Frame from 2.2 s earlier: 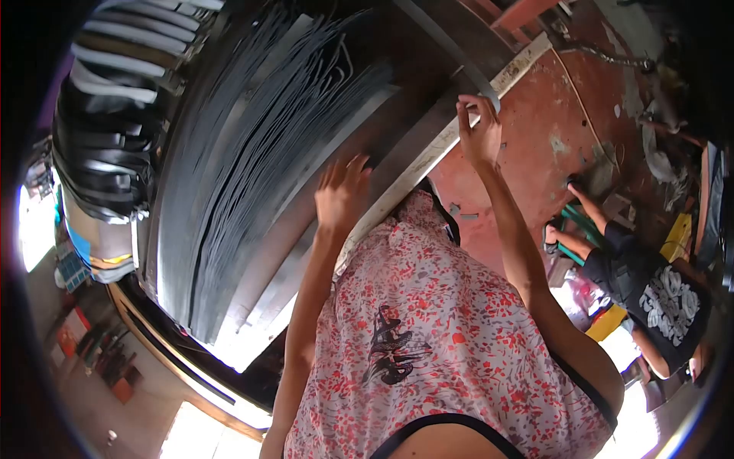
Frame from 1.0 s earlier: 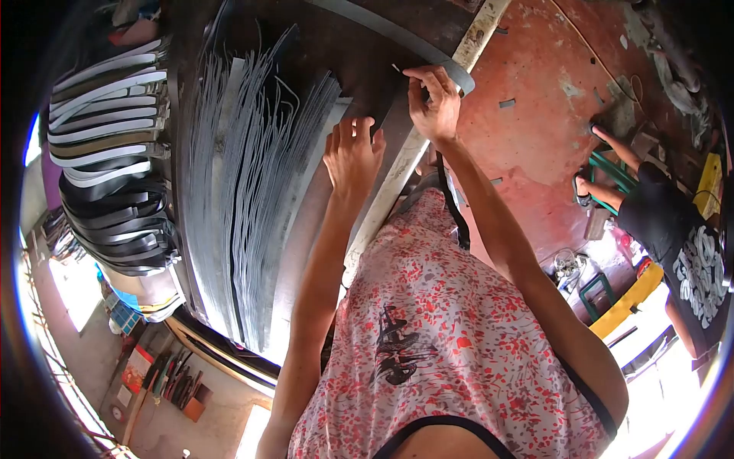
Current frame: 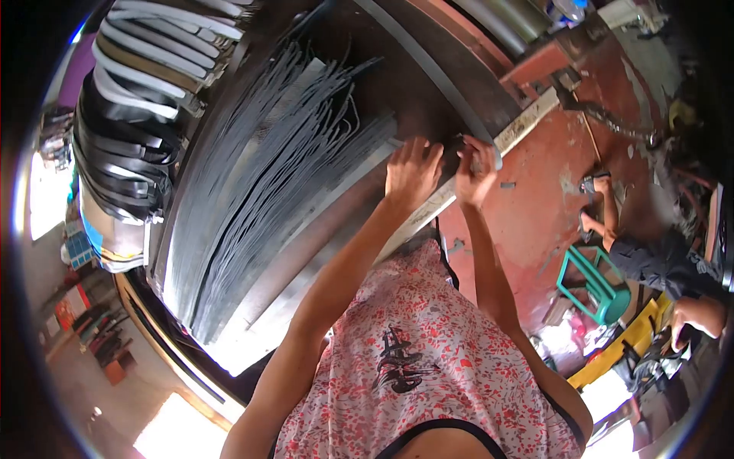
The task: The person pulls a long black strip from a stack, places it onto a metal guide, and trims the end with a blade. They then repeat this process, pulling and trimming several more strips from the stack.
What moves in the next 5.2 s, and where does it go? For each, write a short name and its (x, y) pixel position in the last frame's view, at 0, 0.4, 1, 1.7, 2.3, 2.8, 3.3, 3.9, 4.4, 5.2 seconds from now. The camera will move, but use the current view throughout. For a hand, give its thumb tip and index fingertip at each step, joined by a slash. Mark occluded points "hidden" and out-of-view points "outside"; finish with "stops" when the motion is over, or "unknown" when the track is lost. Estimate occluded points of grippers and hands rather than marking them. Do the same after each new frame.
long black strip: hidden hidden (277, 164) (259, 182) (221, 239) (193, 290) (272, 302) (305, 283) (320, 279) (343, 247)
left hand: (439, 162)/(439, 148) (393, 186)/(391, 179) (320, 210)/(319, 206) (322, 42)/(307, 35) unknown
right hand: (469, 146)/(466, 139) (455, 69)/(454, 61) (400, 66)/(403, 59) outside unknown

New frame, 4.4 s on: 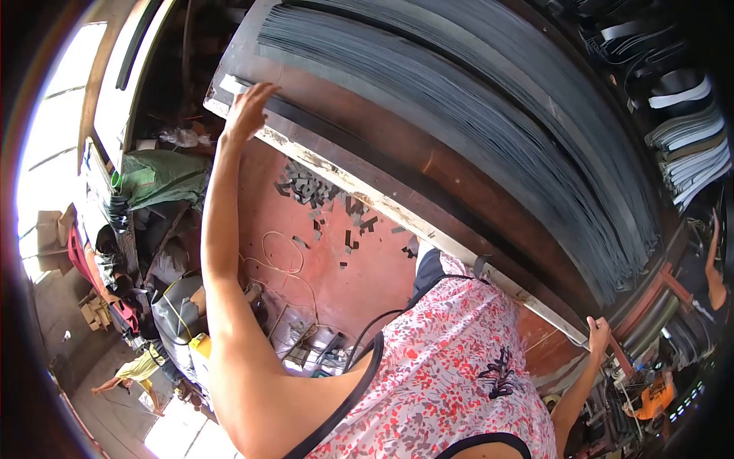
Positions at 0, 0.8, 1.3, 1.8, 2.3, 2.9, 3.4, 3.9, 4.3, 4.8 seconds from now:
long black strip: (413, 186) (455, 206) (501, 233) (512, 233) (510, 235) (490, 218) (479, 225) stops
long black strip: hidden hidden hidden hidden hidden hidden (598, 175) (602, 187) (624, 211) (644, 244)
left hand: (264, 113)/(278, 87) (394, 178)/(417, 153) (399, 172)/(419, 152) (405, 169)/(419, 153) (402, 170)/(407, 149) (410, 178)/(428, 158) (442, 196)/(456, 173) (467, 188)/(483, 174) (641, 251)/(652, 244) unknown
right hand: (590, 318)/(595, 327) (585, 310)/(592, 319) (573, 311)/(587, 302) (575, 307)/(583, 300) (571, 303)/(580, 296) (588, 310)/(597, 305) (622, 269)/(629, 267) (624, 274)/(627, 274) (660, 292)/(663, 290) unknown

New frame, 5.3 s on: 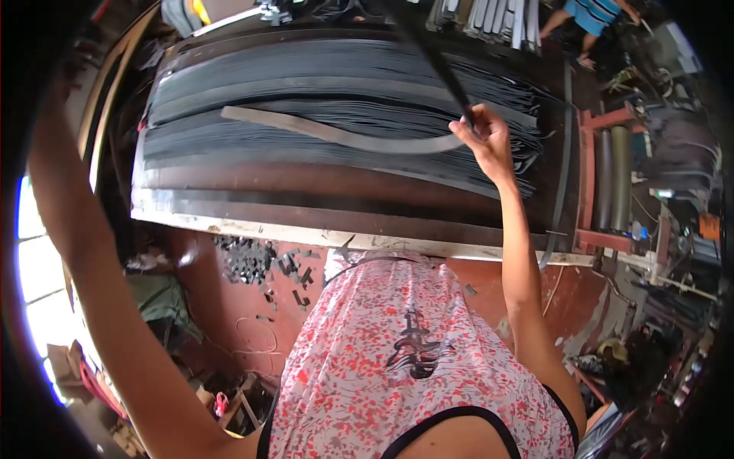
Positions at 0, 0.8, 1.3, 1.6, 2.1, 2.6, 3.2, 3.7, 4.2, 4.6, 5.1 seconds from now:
long black strip: (461, 103) (219, 193) (245, 201) (252, 202) (302, 208) (368, 213) (386, 202) (373, 188) stops
right hand: (452, 126)/(465, 127) (535, 221)/(538, 205) (536, 238)/(542, 227) (533, 245)/(539, 233) (509, 241)/(514, 223) (498, 234)/(499, 216) (488, 226)/(491, 206) (511, 221)/(516, 218) (510, 225)/(516, 221) (503, 227)/(512, 220) (502, 229)/(508, 223)

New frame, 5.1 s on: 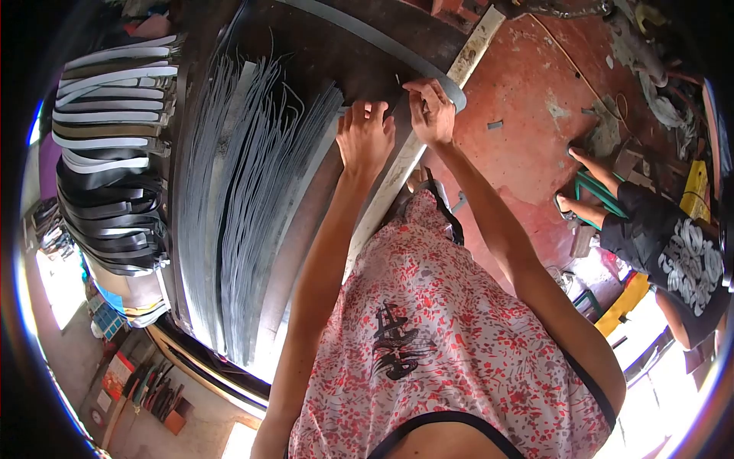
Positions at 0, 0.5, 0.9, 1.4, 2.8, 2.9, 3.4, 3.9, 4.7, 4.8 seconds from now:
long black strip: (315, 229) (318, 227) (319, 237) (326, 240) (317, 259) stops
long black strip: hidden hidden hidden hidden (223, 219) (223, 225) (228, 227) (206, 237) (218, 320) (220, 328)
left hand: (390, 119)/(384, 107) (387, 120)/(384, 109) (385, 123)/(382, 110) (388, 123)/(382, 110) (262, 203)/(258, 200) (262, 206)/(257, 203) (253, 190)/(248, 186) (229, 110)/(213, 101) unknown
right hand: (416, 94)/(410, 87) (409, 101)/(405, 93) (406, 112)/(393, 102) (411, 102)/(398, 97) (294, 68)/(290, 65) (290, 68)/(286, 63) (301, 62)/(293, 64) (252, 46)/(240, 50) unknown

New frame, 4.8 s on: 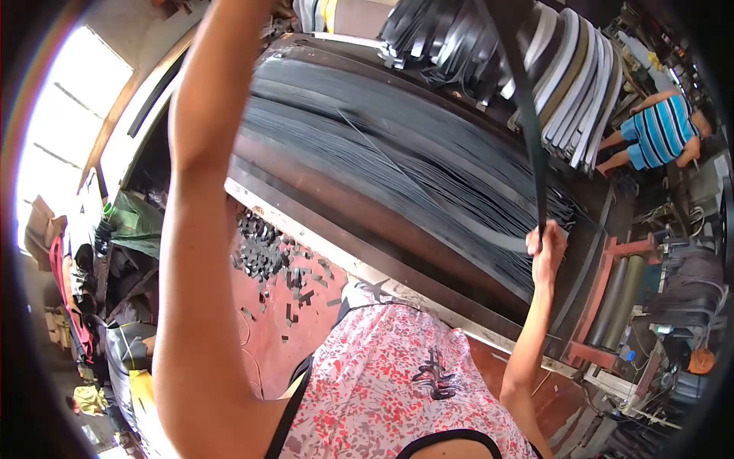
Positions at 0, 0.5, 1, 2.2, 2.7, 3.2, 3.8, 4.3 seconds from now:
long black strip: (365, 148) (306, 137) (291, 198) (343, 229) (384, 255) (433, 277) (423, 269) (419, 263)

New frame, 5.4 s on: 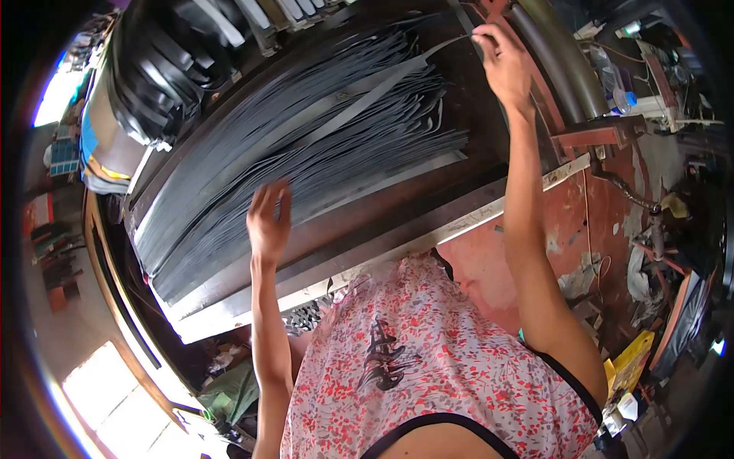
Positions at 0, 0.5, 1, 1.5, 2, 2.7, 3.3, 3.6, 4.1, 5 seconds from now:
long black strip: (296, 147) (257, 208) (299, 119) (230, 252) (260, 280) (256, 283) (360, 224) (379, 212) (347, 215) (337, 222)
left hand: (286, 194)/(286, 181) outside unknown
right hand: (476, 39)/(478, 36) outside (367, 106)/(374, 115) (485, 106)/(513, 112) (510, 139)/(532, 144) (512, 144)/(535, 148) (475, 152)/(474, 146) (475, 183)/(476, 178) (495, 159)/(499, 151) (485, 165)/(484, 157)

